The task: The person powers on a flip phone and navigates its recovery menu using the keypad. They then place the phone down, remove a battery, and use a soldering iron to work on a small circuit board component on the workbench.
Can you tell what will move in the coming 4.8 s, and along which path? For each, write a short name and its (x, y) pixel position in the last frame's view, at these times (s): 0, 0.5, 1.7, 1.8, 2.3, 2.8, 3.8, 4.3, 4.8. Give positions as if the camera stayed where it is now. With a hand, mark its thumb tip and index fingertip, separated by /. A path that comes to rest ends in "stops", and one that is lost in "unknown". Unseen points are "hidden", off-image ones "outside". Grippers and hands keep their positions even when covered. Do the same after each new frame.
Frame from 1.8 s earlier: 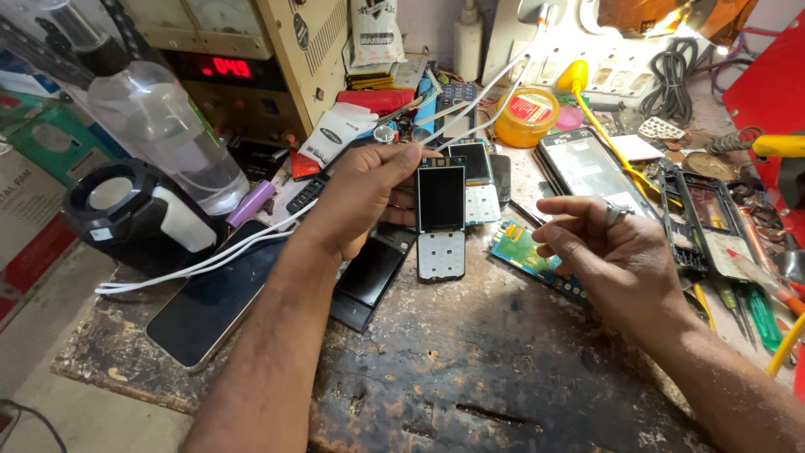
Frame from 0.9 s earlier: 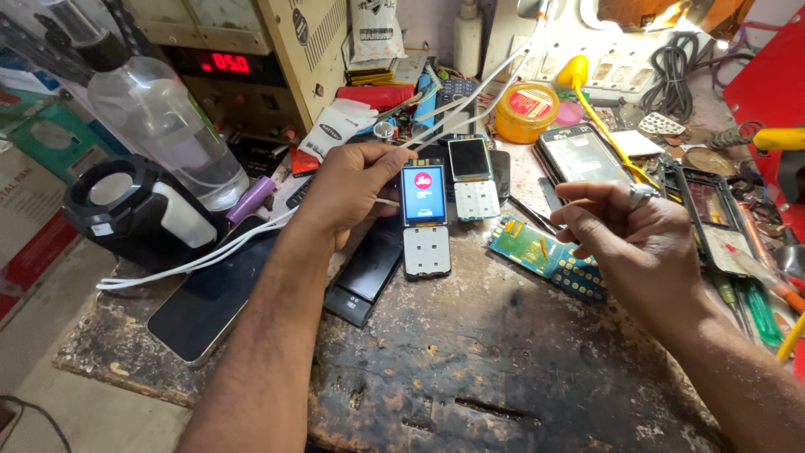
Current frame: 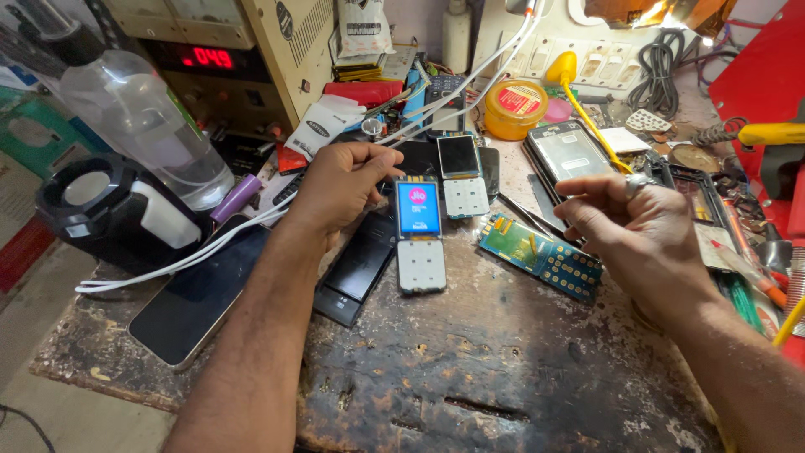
keypad phone board with screen: (420, 234) (408, 273) stops
small LCD display module: (458, 155) (458, 155) (458, 155) (458, 155) (456, 201) (481, 337) (461, 349) (457, 340) (469, 336)
white charging cables: (270, 214) (272, 212) (319, 189) stops
left hand: (392, 157)/(401, 160) (392, 153)/(401, 155) (444, 319)/(383, 260) (440, 315)/(377, 256) (434, 303)/(374, 251) (499, 347)/(489, 295) (463, 351)/(479, 320) (464, 325)/(471, 284) (486, 320)/(479, 285)
right hand: (571, 208)/(560, 194) (548, 230)/(545, 209) (509, 231)/(512, 202) (485, 216)/(489, 186) (437, 190)/(450, 144) (495, 343)/(510, 332) (582, 284)/(578, 243) (580, 290)/(601, 249) (597, 259)/(628, 261)

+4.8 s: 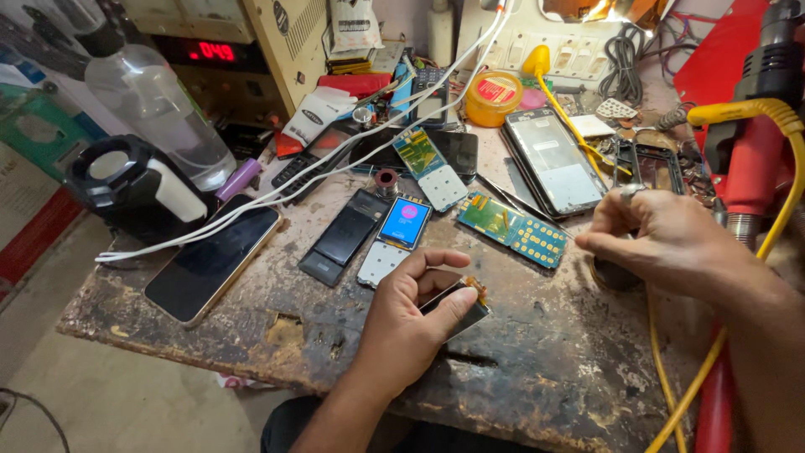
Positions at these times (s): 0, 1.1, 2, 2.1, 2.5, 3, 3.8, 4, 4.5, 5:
small LCD display module: (455, 311) (479, 316) (481, 333) (481, 336) (486, 344) (478, 329) (464, 303) (470, 305) (469, 307) (472, 312)
small metal blade: hidden hidden (541, 325) hidden hidden hidden hidden (515, 281) (508, 306) hidden
left hand: (471, 296)/(465, 265) (492, 293)/(487, 290) (506, 316)/(501, 307) (505, 321)/(499, 311) (508, 332)/(503, 325) (501, 333)/(503, 320) (493, 333)/(489, 303) (494, 334)/(491, 297) (501, 336)/(493, 296) (502, 344)/(490, 304)
right hand: (578, 242)/(607, 244) (513, 286)/(505, 306) (525, 307)/(528, 331) (523, 313)/(528, 332) (527, 321)/(531, 343) (524, 279)/(519, 260) (518, 274)/(509, 262) (528, 292)/(525, 279) (523, 313)/(523, 302) (535, 307)/(524, 261)

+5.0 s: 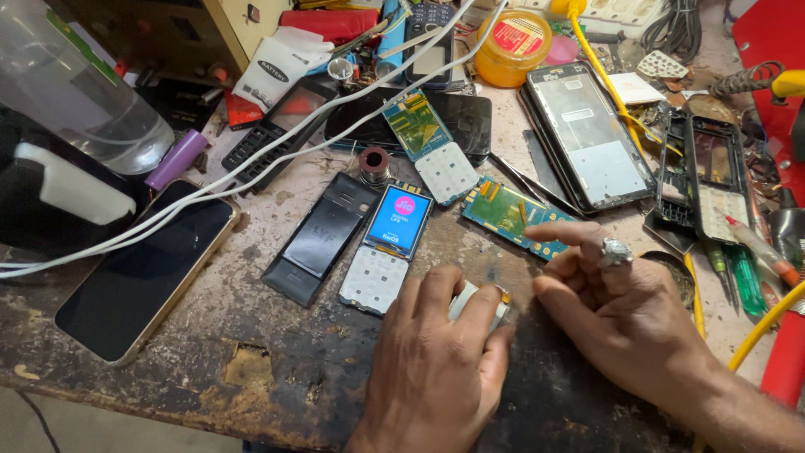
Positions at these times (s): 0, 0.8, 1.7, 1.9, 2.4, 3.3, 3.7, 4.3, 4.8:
right hand: (539, 291)/(529, 242) (538, 300)/(529, 275) (520, 302)/(521, 281) (521, 297)/(520, 281) (526, 302)/(522, 280) (524, 307)/(523, 292) (522, 304)/(521, 288) (523, 288)/(520, 272) (519, 296)/(519, 278)

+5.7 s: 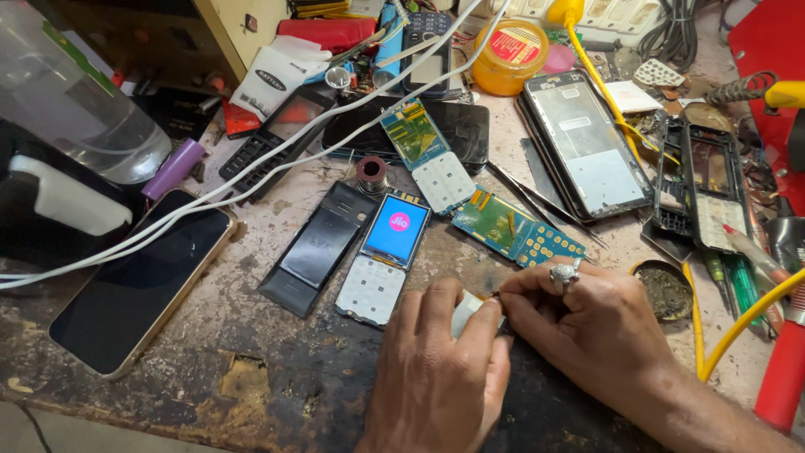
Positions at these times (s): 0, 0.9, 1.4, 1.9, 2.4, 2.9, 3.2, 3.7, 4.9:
small LCD display module: (470, 313) (474, 312) (485, 326) (475, 336) (471, 322) (474, 331) (486, 352) (473, 322) (457, 332)
left hand: (503, 353)/(492, 303) (506, 346)/(495, 302) (501, 326)/(501, 300) (502, 314)/(480, 270) (500, 321)/(493, 330) (505, 328)/(496, 325) (510, 335)/(508, 338) (494, 322)/(487, 331) (498, 365)/(482, 310)
right hand: (510, 302)/(510, 288) (536, 295)/(534, 283) (525, 321)/(511, 306) (524, 319)/(512, 312) (528, 316)/(531, 309) (532, 320)/(522, 307) (538, 325)/(526, 313) (549, 293)/(550, 281) (526, 317)/(517, 298)

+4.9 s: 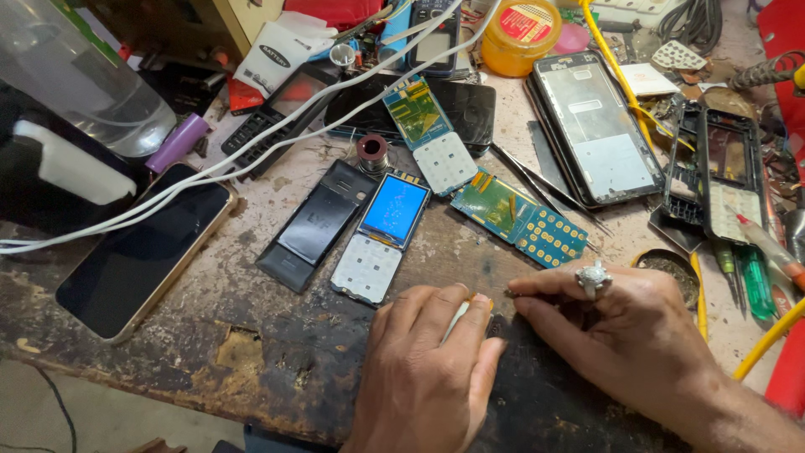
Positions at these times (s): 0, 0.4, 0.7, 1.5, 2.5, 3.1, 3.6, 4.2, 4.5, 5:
small LCD display module: (458, 318) (458, 322) (462, 323) (473, 326) (475, 324) (478, 323) stops
small metal blade: (508, 293) (498, 304) (493, 305) (495, 311) (500, 308) stops
left hand: (497, 353)/(483, 298) (496, 361)/(486, 305) (498, 363)/(487, 307) (501, 351)/(489, 317) stops
right hand: (528, 307)/(521, 287) (521, 319)/(518, 303) (519, 322)/(515, 307) (512, 325)/(512, 313) (516, 321)/(519, 307) (513, 322)/(516, 310) (524, 323)/(527, 311) (515, 319)/(518, 307) stops

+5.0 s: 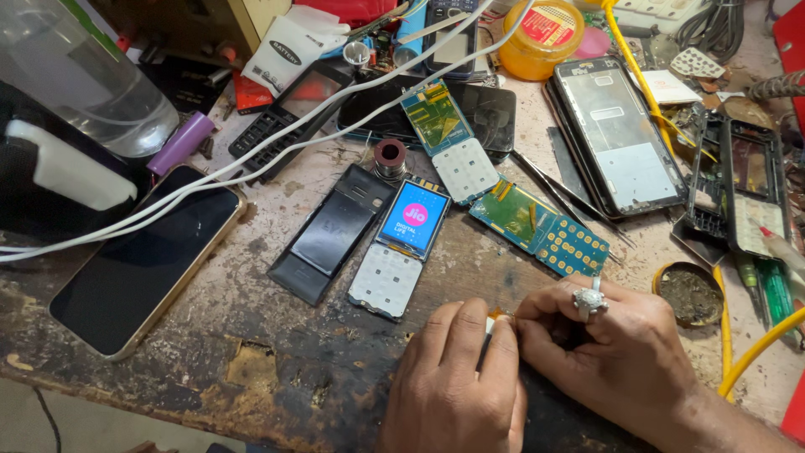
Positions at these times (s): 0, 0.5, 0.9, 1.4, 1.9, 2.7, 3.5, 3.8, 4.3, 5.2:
small LCD display module: (489, 327) (487, 325) (487, 325) (487, 324) (485, 323) (484, 323) (487, 313) stops
small metal blade: (509, 315) (508, 311) (508, 309) (512, 310) (508, 306) (503, 310) (502, 309) (499, 304) stops
left hand: (511, 368)/(501, 318) (510, 371)/(500, 318) (510, 370)/(501, 317) (508, 365)/(500, 316) (507, 364)/(497, 314) (505, 366)/(495, 317) (501, 354)/(491, 308) stops
right hand: (520, 327)/(524, 314) (520, 321)/(524, 309) (522, 317)/(525, 307) (531, 321)/(536, 308) (528, 316)/(530, 303) (516, 319)/(519, 310) (525, 325)/(524, 312) (516, 310)/(522, 301) stops

